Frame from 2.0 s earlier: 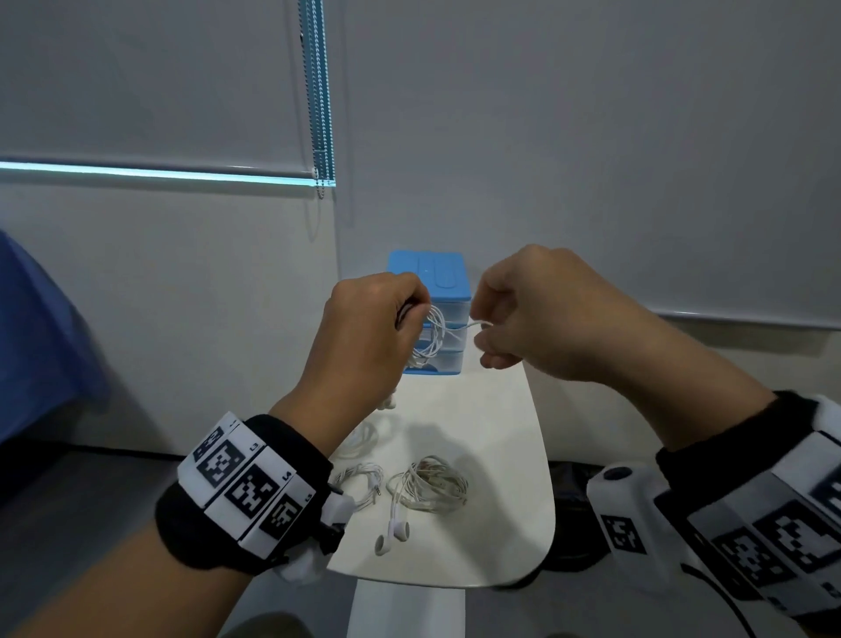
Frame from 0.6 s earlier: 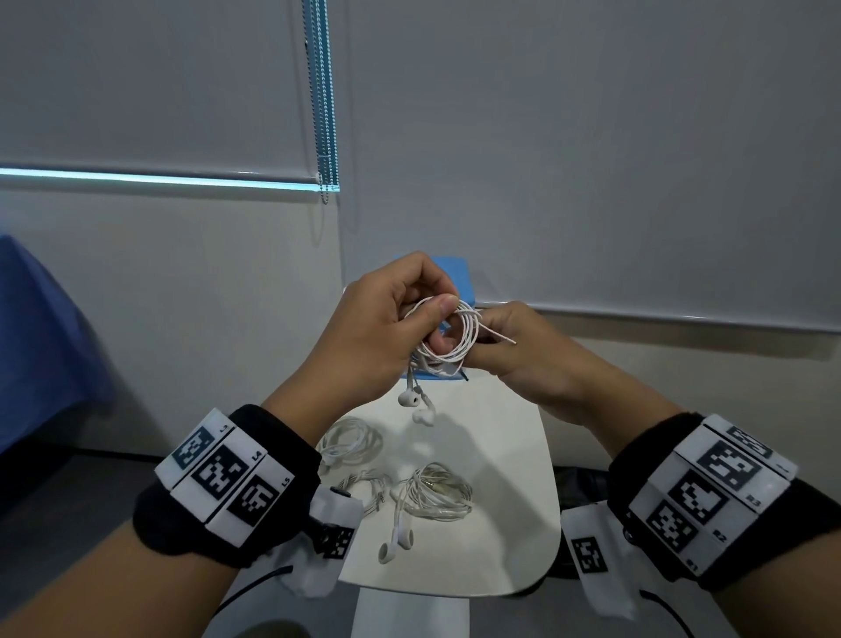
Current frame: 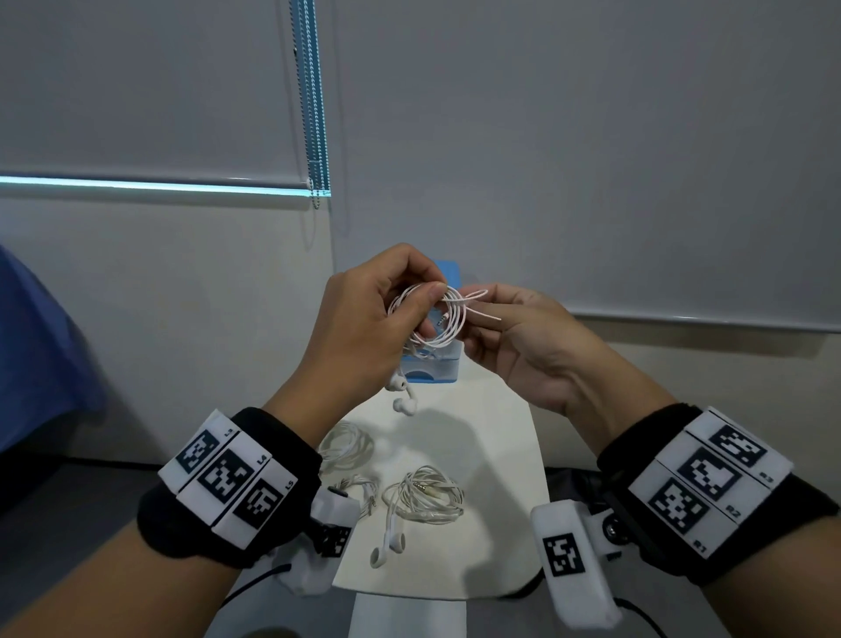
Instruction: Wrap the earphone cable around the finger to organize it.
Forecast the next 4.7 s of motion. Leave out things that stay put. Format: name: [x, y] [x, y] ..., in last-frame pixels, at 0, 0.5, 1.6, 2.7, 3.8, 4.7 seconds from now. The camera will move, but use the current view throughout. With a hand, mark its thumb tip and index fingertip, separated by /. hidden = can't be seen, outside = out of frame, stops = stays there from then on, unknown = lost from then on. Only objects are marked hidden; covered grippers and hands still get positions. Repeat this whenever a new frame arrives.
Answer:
white coiled earphones: [431, 317] [423, 318] [429, 316] [415, 321] [414, 348] [437, 422]
left hand: [432, 288]/[436, 291] [431, 285]/[433, 291] [434, 284]/[437, 286] [421, 288]/[421, 286] [410, 317]/[423, 319] [428, 415]/[434, 408]
right hand: [453, 305]/[454, 299] [425, 308]/[441, 284] [434, 333]/[432, 326] [426, 305]/[418, 294] [470, 333]/[453, 290] [464, 444]/[468, 441]

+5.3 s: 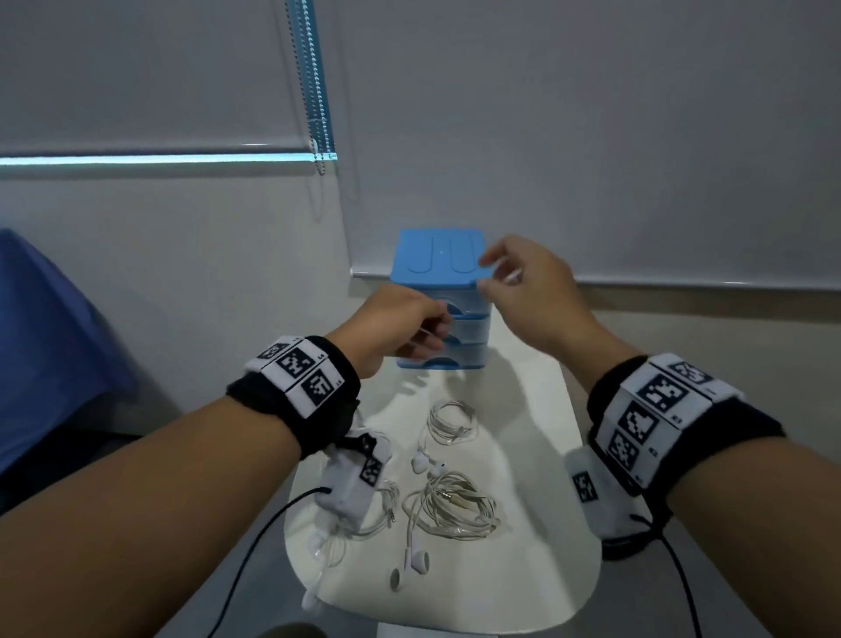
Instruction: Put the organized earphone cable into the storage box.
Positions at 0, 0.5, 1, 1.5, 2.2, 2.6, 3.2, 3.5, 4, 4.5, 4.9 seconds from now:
white coiled earphones: [451, 422] [451, 422] [451, 422] [451, 422] [444, 425] [487, 400] [455, 254] [439, 327] [435, 326] [439, 309] [451, 311]
clear plastic drawer with blue handle: [455, 301] [433, 303] [426, 303] [446, 347] [429, 350] stops
left hand: [442, 304]/[447, 323] [429, 287]/[439, 315] [437, 286]/[450, 304] [419, 299]/[418, 347] [395, 294]/[408, 261] stops
right hand: [483, 280]/[481, 269] [456, 277]/[449, 285] [449, 286]/[460, 305] [451, 276]/[461, 302] [452, 409]/[469, 405] [505, 376]/[511, 379] [479, 242]/[491, 245] [468, 301]/[477, 288] [465, 328]/[463, 332] [453, 295]/[459, 296] [433, 437]/[446, 436]

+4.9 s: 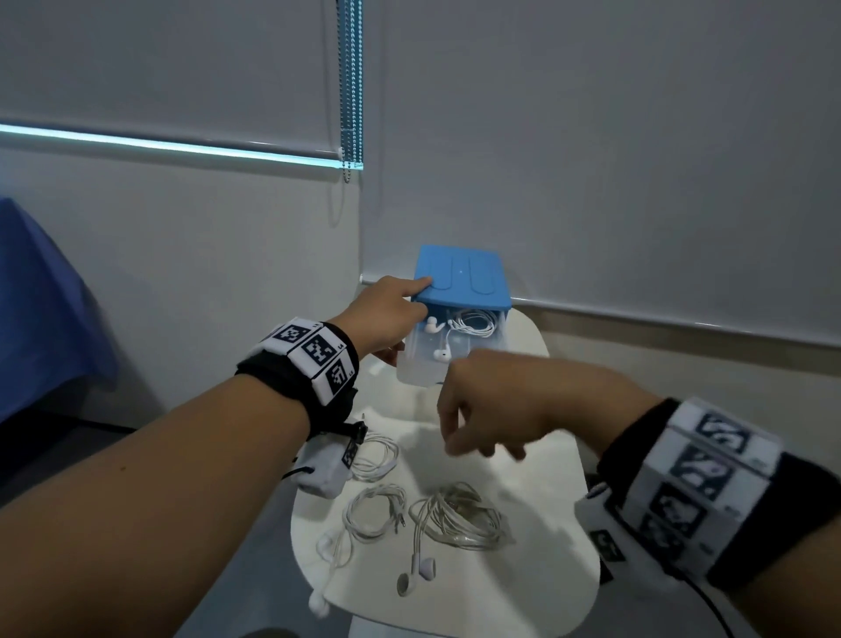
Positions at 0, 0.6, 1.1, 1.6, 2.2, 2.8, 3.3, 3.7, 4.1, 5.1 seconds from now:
large off-white coiled earphones: [460, 517] [452, 528] [451, 514] [506, 283] [458, 348] [463, 342] hidden hidden hidden hidden
clear plastic drawer with blue handle: [447, 354] [447, 354] [447, 354] [447, 354] [447, 354] [455, 358] [454, 317] stops
clear plastic drawer with blue handle: [468, 348] [468, 348] [468, 348] [468, 348] [468, 348] [468, 348] [468, 348] [467, 346] [454, 363] [451, 386]
left hand: [417, 302]/[429, 269] [413, 302]/[427, 271] [413, 303]/[425, 271] [458, 359]/[425, 273] [440, 345]/[425, 274] [421, 289]/[432, 280] [418, 282]/[410, 272] [447, 311]/[455, 323] [434, 332]/[403, 330] [416, 336]/[424, 273]
right hand: [450, 444]/[461, 445] [470, 515]/[467, 494] [456, 496]/[463, 477] [518, 267]/[523, 270] [472, 337]/[476, 322] [483, 373]/[468, 295] [476, 321]/[482, 300] [478, 319]/[484, 301] [478, 317]/[485, 300] [470, 314]/[464, 282]

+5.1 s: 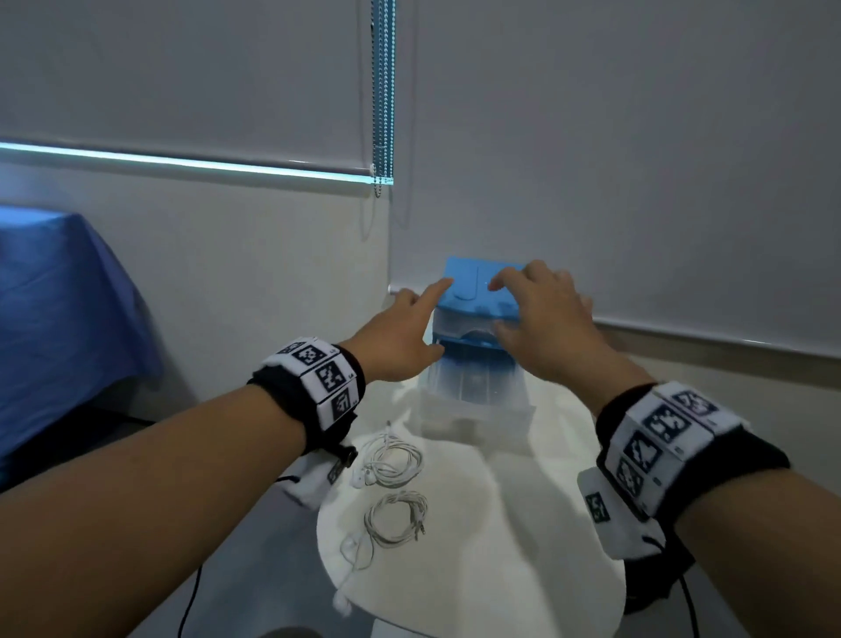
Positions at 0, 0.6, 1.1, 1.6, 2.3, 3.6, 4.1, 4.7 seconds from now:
white coiled earphones: [393, 462] [385, 467] [409, 427] [487, 254] [471, 377] hidden hidden hidden
clear plastic drawer with blue handle: [476, 396] [476, 396] [476, 396] [476, 396] [476, 396] [474, 357] stops
clear plastic drawer with blue handle: [486, 375] [486, 375] [486, 375] [486, 375] [486, 375] [486, 375] [500, 381] [506, 399]
left hand: [442, 346]/[451, 285] [443, 353]/[455, 290] [442, 353]/[454, 290] [442, 356]/[454, 292] [443, 349]/[455, 289] [448, 333]/[458, 295] [487, 376]/[493, 392] [492, 390]/[501, 422]
right hand: [496, 325]/[490, 294] [408, 472]/[393, 455] [432, 429]/[450, 428] [506, 272]/[521, 273] [490, 397]/[487, 387] [489, 353]/[493, 293] [494, 352]/[494, 299] [501, 346]/[493, 298]

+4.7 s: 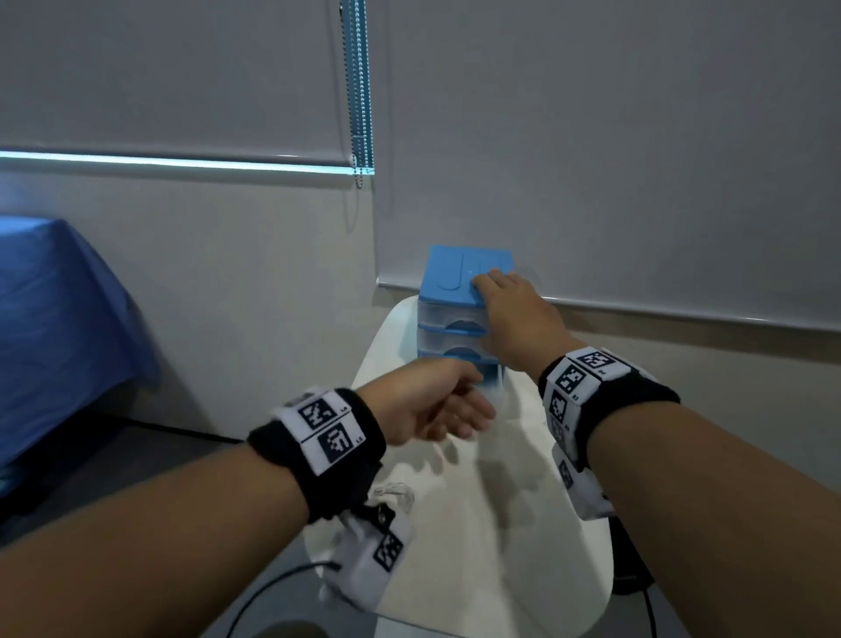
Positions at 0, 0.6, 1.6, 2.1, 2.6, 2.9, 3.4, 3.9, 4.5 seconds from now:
white coiled earphones: [392, 499] [392, 499] [441, 430] [422, 447] [446, 321] [467, 220] [464, 395] [466, 393] hidden
clear plastic drawer with blue handle: [481, 388] [460, 406] hidden hidden [452, 410] [452, 410] [452, 410] [454, 404] [461, 372]
left hand: [475, 380]/[486, 411] [440, 391]/[434, 394] [420, 376]/[447, 281] [424, 373]/[448, 281] [417, 370]/[410, 344] [419, 376]/[451, 281] [419, 378]/[447, 284] [435, 324]/[448, 285] [431, 325]/[446, 286]
right hand: [487, 335]/[477, 286] [477, 342]/[477, 286] [449, 404]/[450, 401] [424, 426]/[429, 425] [444, 315]/[442, 309] [474, 215]/[481, 219] [484, 386]/[492, 380] [481, 430]/[509, 388] [486, 344]/[518, 269]

